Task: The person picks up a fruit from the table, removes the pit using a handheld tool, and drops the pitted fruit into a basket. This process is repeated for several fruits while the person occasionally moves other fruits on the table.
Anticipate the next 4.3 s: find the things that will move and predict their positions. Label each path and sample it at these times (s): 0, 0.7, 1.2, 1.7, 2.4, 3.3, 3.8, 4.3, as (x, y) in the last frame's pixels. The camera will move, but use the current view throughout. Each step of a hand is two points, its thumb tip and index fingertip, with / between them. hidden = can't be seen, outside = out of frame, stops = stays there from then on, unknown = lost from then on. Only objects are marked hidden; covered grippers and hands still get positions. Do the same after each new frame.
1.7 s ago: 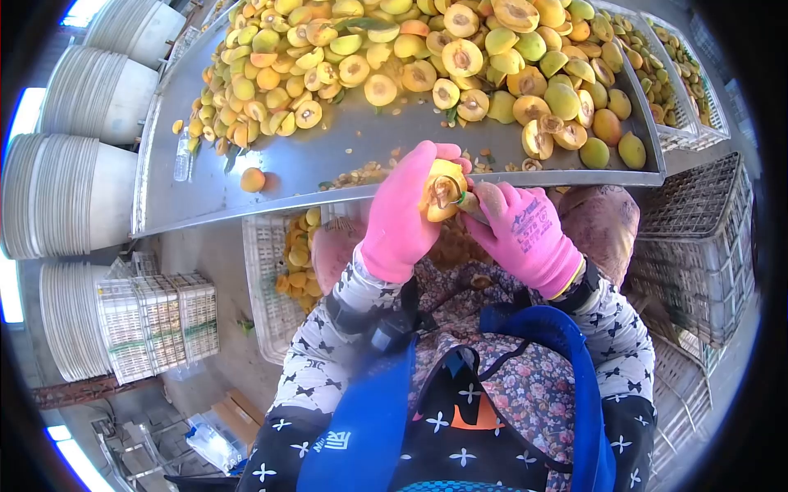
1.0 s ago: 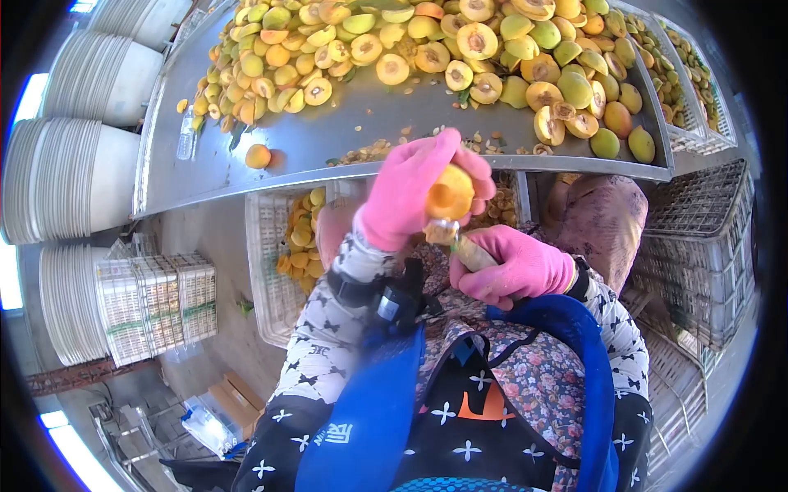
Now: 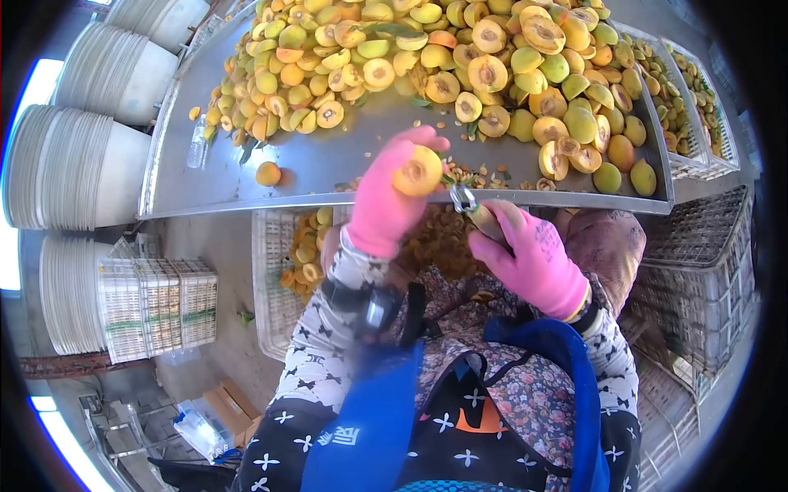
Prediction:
metal pitting tool with wooden handle: (477, 214) (462, 233) (457, 250) (468, 276) (559, 210) (492, 201) (485, 213) (475, 229)
yellow peach half: (417, 171) (445, 210) (444, 222) (309, 262) hidden hidden hidden hidden
yellow peach half: (543, 34) (543, 34) (543, 34) (543, 34) (555, 39) (460, 186) (470, 200) (467, 202)
left hand: (418, 159)/(428, 137) (457, 200)/(451, 170) (422, 169)/(454, 195) (308, 215)/(322, 207) (570, 55)/(541, 26) (481, 198)/(467, 150) (486, 203)/(480, 169) (462, 182)/(467, 166)
right hand: (473, 244)/(487, 209) (455, 254)/(464, 236) (450, 288)/(447, 282) (471, 298)/(482, 292) (550, 236)/(556, 228) (491, 220)/(495, 196) (484, 239)/(494, 215) (464, 251)/(480, 233)

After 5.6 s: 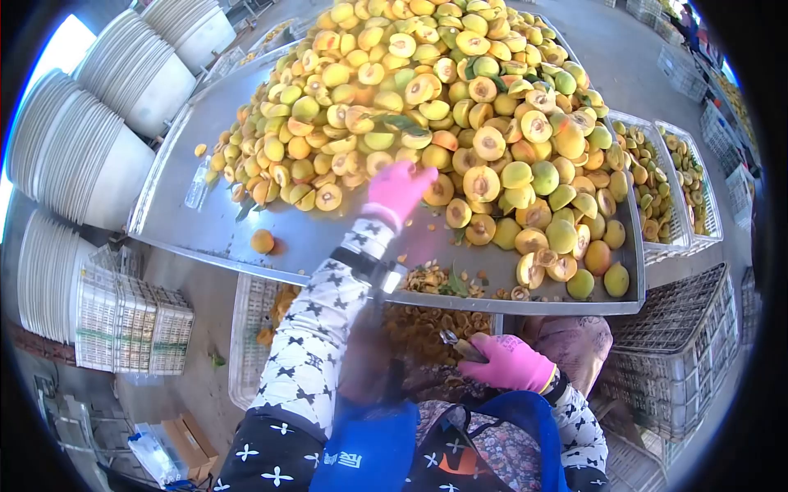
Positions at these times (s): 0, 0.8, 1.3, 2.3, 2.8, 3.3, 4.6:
metal pitting tool with wooden handle: (465, 349) (467, 351) (484, 353) (501, 350) (499, 345) (505, 343) (559, 320)
heap of pit scraps and leaves: (437, 282) (450, 284) (387, 270) (330, 255) stops
left hand: (426, 179)/(407, 167) (445, 269)/(452, 255) (384, 286)/(379, 280) (504, 249)/(518, 222) (472, 283)/(466, 260) (442, 269)/(441, 260) (526, 243)/(521, 232)
right hand: (463, 370)/(479, 357) (467, 373)/(472, 363) (483, 376)/(491, 363) (490, 374)/(488, 353) (492, 371)/(490, 348) (497, 368)/(494, 351) (540, 343)/(541, 321)

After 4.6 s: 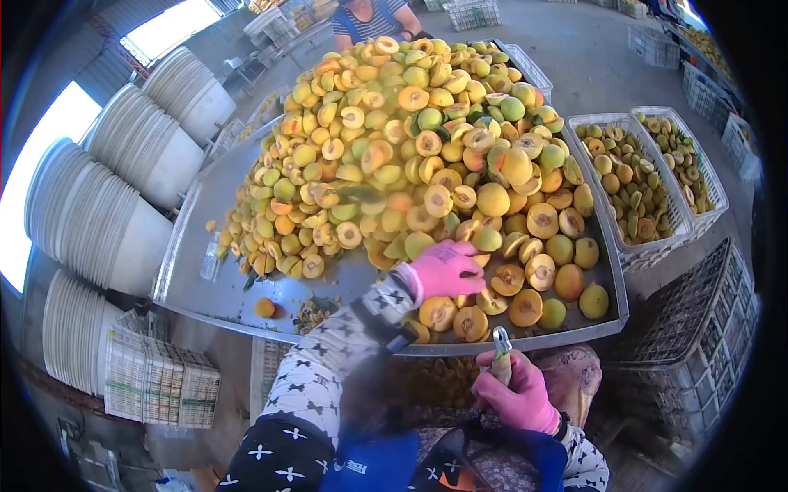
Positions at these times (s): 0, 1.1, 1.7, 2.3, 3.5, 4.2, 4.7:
metal pitting tool with wooden handle: (501, 359) (505, 354) (452, 360) (426, 358) (407, 368) (396, 380) (394, 387)
yellow peach half: hidden (496, 207) (397, 331) (395, 374) (376, 361) (385, 362) (388, 364)
left hand: (476, 286)/(474, 275) (514, 226)/(498, 195) (370, 315)/(396, 295) (388, 374)/(398, 351) (374, 351)/(383, 331) (363, 329)/(394, 337) (385, 340)/(399, 346)
right hand: (480, 383)/(482, 361) (485, 379)/(486, 357) (436, 381)/(447, 360) (408, 374)/(423, 367) (406, 388)/(413, 375) (386, 406)/(397, 400) (388, 417)/(393, 415)

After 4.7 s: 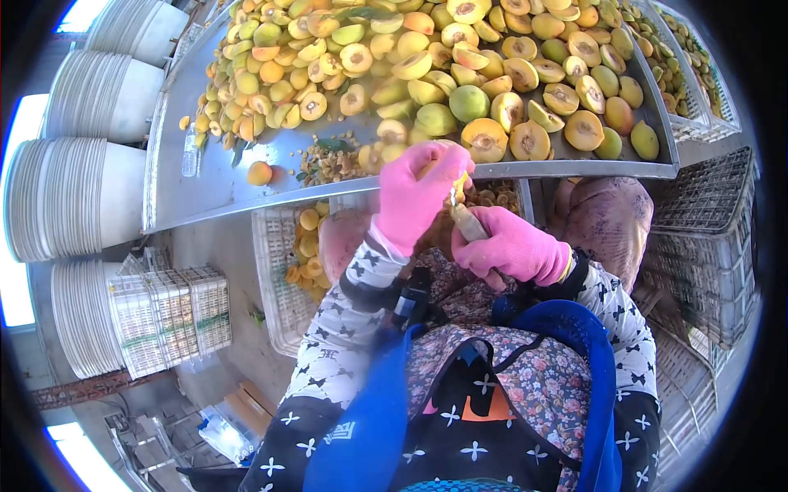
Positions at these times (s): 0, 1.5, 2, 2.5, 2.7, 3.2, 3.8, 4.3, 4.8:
metal pitting tool with wooden handle: (464, 218) (508, 203) (506, 133) (494, 156) (492, 161) (477, 180) (476, 198) (479, 206) (464, 235)
yellow peach half: (484, 140) (489, 142) (448, 130) (459, 143) (455, 150) (450, 169) (469, 162) (464, 160) (441, 202)
left hand: (447, 148)/(461, 160) (497, 151)/(480, 121) (449, 138)/(441, 94) (435, 125)/(457, 98) (476, 159)/(465, 112) (457, 176)/(452, 129) (443, 123)/(473, 130) (444, 136)/(463, 136) (425, 147)/(459, 165)
right hand: (463, 262)/(466, 259) (506, 223)/(521, 209) (490, 160)/(497, 158) (494, 173)/(505, 152) (493, 180)/(502, 155) (484, 197)/(491, 180) (473, 225)/(472, 210) (484, 253)/(477, 249) (473, 280)/(467, 273)

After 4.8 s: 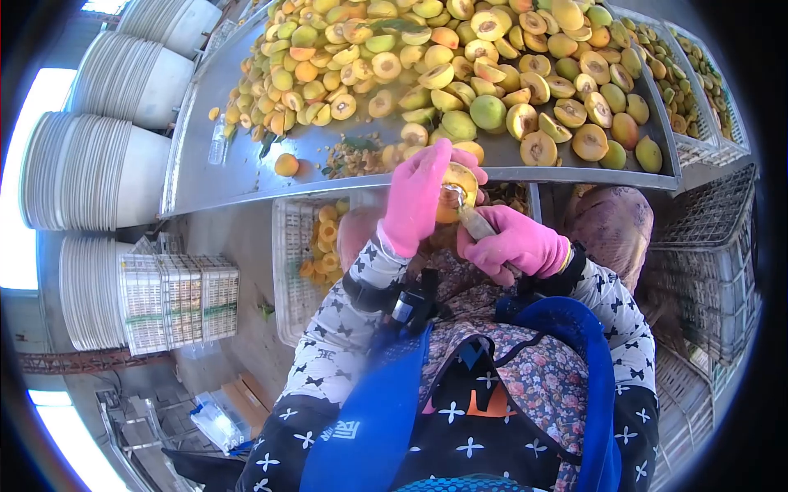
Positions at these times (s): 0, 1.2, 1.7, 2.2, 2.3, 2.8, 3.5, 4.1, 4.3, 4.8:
metal pitting tool with wooden handle: (473, 221) (511, 201) (505, 183) (462, 197) (460, 209) (434, 221) (407, 256) (407, 251) (406, 251) (466, 249)
yellow peach half: (467, 154) (430, 141) (408, 169) (428, 187) (433, 189) (406, 190) (386, 222) (378, 216) (385, 213) hidden
left hand: (443, 141)/(472, 160) (424, 139)/(416, 123) (384, 155)/(404, 136) (417, 159)/(425, 144) (414, 154)/(429, 146) (375, 160)/(404, 149) (350, 199)/(384, 198) (342, 184)/(389, 193) (349, 175)/(396, 185) (301, 219)/(300, 209)
right hand: (479, 262)/(474, 257) (512, 223)/(529, 217) (499, 206)/(510, 189) (468, 218)/(471, 191) (466, 229)/(469, 206) (429, 244)/(436, 224) (400, 286)/(396, 276) (405, 285)/(408, 283) (408, 286)/(412, 282) (475, 268)/(484, 251)

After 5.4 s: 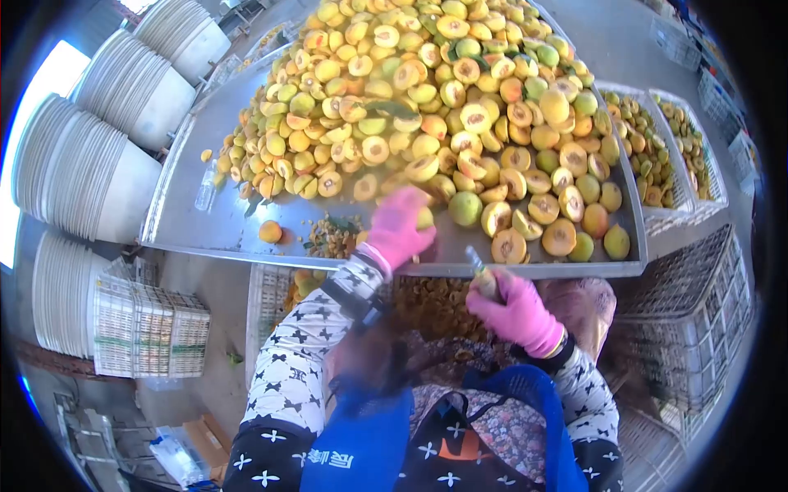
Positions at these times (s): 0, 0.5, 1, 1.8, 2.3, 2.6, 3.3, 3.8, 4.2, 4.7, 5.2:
metal pitting tool with wooden handle: (484, 279) (491, 264) (456, 292) (491, 267) (465, 283) (461, 284) (460, 302) (452, 313) (434, 351) (465, 303) (484, 283)
greenish-yellow peach half: (420, 218) (448, 270) (435, 284) (465, 282) (445, 260) (452, 272) (464, 272) (449, 291) (414, 320) hidden hidden
left hand: (432, 227)/(426, 198) (417, 258)/(456, 234) (424, 264)/(442, 249) (452, 275)/(464, 239) (406, 242)/(437, 217) (435, 254)/(447, 234) (433, 241)/(463, 243) (434, 249)/(460, 266) (412, 285)/(438, 304) (388, 211)/(384, 203) (438, 209)/(425, 193)
right hand: (472, 299)/(477, 292) (476, 280)/(488, 253) (460, 308)/(467, 288) (471, 283)/(467, 277) (464, 299)/(476, 279) (461, 302)/(472, 287) (449, 327)/(450, 322) (444, 337)/(447, 328) (436, 390)/(438, 386) (461, 324)/(473, 314) (476, 301)/(480, 290)

